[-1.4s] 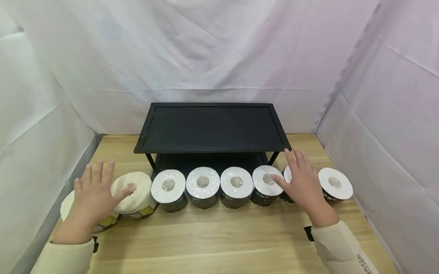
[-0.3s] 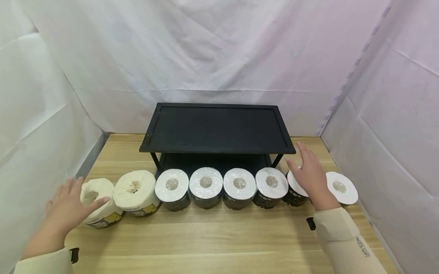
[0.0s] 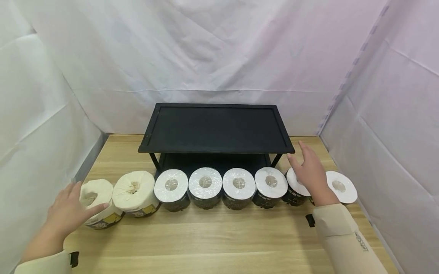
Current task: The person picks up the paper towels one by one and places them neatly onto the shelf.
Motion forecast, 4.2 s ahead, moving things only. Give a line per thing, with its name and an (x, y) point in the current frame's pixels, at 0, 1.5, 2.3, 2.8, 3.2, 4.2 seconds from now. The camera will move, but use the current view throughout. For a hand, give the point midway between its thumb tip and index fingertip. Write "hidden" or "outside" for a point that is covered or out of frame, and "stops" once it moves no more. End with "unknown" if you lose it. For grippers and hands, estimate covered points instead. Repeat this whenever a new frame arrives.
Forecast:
cream paper roll with cartoon wrapper: (99, 204) (99, 204) (100, 204) (100, 205) (97, 207) (78, 196)
left hand: (89, 191) (92, 194) (96, 193) (95, 192) (89, 196) (64, 186)
right hand: (296, 147) (294, 138) stops

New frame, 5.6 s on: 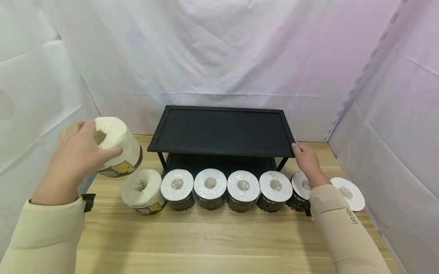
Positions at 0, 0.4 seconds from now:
cream paper roll with cartoon wrapper: (115, 147) (129, 135)
left hand: (107, 136) (124, 124)

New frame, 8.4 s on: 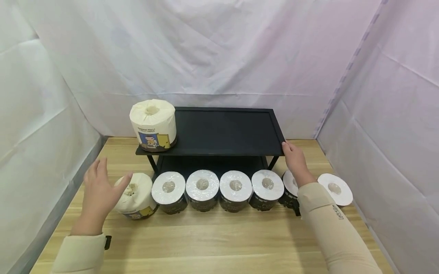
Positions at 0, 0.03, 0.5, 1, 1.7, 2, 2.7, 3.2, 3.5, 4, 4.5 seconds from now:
left hand: (114, 165) (114, 166) (115, 175) (119, 183) (128, 192) (129, 193) (130, 193) (130, 193) (129, 192) (125, 192) (122, 192)

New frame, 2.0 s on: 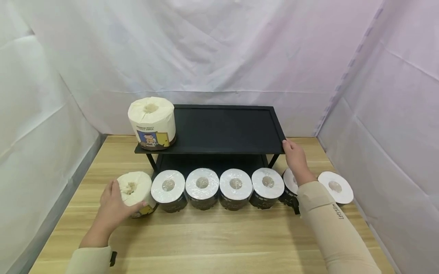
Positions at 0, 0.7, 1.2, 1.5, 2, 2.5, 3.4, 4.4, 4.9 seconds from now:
cream paper roll with cartoon wrapper: (136, 194) (136, 194) (136, 194) (136, 194) (134, 195) (132, 194) (126, 191) (119, 186) (122, 181)
left hand: (128, 192) (129, 192) (129, 192) (128, 191) (124, 191) (121, 191) (116, 188) (108, 184) (107, 180)

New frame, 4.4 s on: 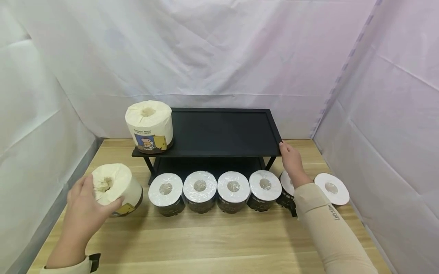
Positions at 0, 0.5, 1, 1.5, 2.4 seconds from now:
cream paper roll with cartoon wrapper: (117, 190) (120, 185) (130, 178) (142, 170) (173, 151)
left hand: (105, 188) (105, 184) (118, 176) (132, 168) (165, 147)

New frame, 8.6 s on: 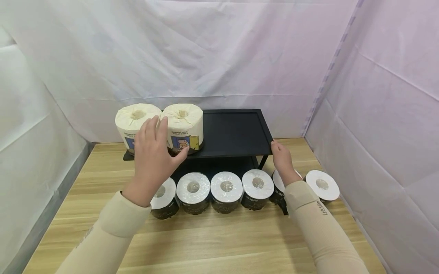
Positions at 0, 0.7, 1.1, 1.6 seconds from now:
left hand: (174, 134) (157, 145) (147, 152) (137, 158)

